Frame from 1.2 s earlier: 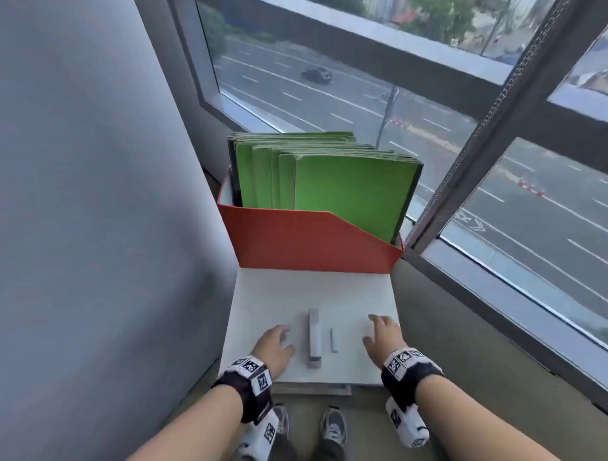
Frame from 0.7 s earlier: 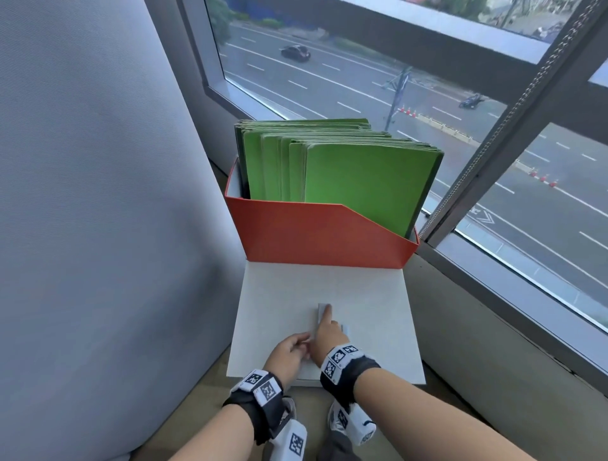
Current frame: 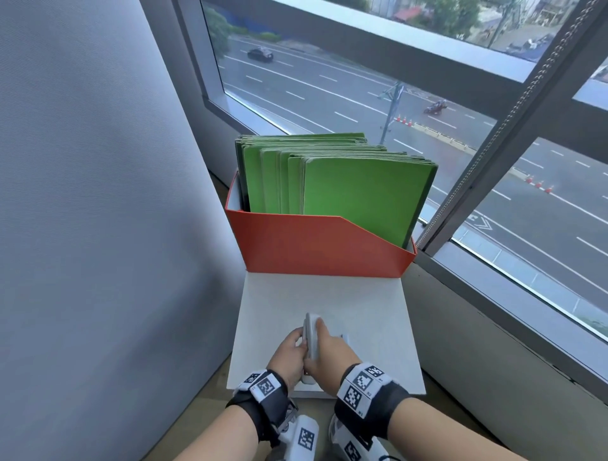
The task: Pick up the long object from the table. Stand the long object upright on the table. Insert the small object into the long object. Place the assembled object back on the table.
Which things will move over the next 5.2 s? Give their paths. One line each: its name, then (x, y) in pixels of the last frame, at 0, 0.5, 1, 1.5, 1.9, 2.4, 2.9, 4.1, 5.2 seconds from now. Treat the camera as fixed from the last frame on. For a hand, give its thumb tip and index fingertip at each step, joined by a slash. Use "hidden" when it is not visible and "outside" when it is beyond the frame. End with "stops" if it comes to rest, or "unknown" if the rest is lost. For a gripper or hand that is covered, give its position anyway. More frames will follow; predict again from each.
light grey stapler: (311, 344) (309, 345) (318, 340) (310, 329) (312, 321) (318, 315) (319, 314) (319, 314) (315, 326)
small strip of staples: (345, 340) (345, 340) (345, 340) (345, 340) (349, 340) (326, 311) (324, 309) hidden hidden
left hand: (308, 339)/(319, 329) (306, 337)/(319, 330) (309, 354)/(324, 343) (304, 345)/(312, 329) (307, 337)/(315, 324) (315, 327)/(323, 318) (315, 327)/(325, 316) (315, 327)/(324, 317) (309, 299)/(326, 314)
right hand: (310, 354)/(319, 318) (321, 308)/(335, 319) (319, 276)/(335, 289) (344, 345)/(341, 324) (346, 338)/(349, 331) (325, 314)/(327, 306) (327, 309)/(325, 304) (331, 281)/(333, 286) (322, 317)/(325, 308)

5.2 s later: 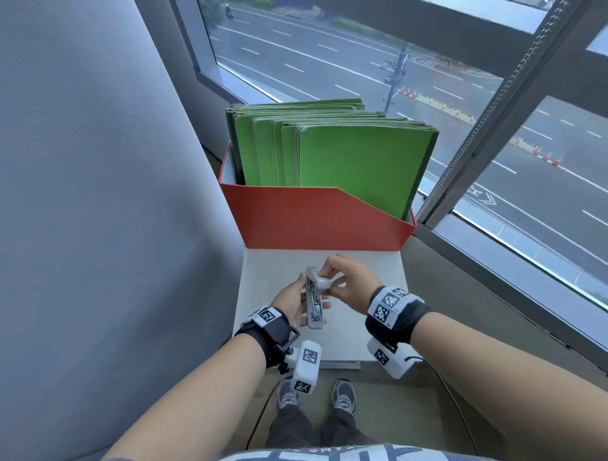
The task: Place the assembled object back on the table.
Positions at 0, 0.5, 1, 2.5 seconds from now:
light grey stapler: (313, 298) (317, 293) (315, 293) (264, 269)
left hand: (308, 273)/(324, 287) (325, 280)/(321, 281) (323, 281)/(318, 279) (268, 268)/(272, 271)
right hand: (321, 290)/(323, 280) (320, 295)/(322, 290) (317, 300)/(318, 285) (266, 276)/(270, 272)

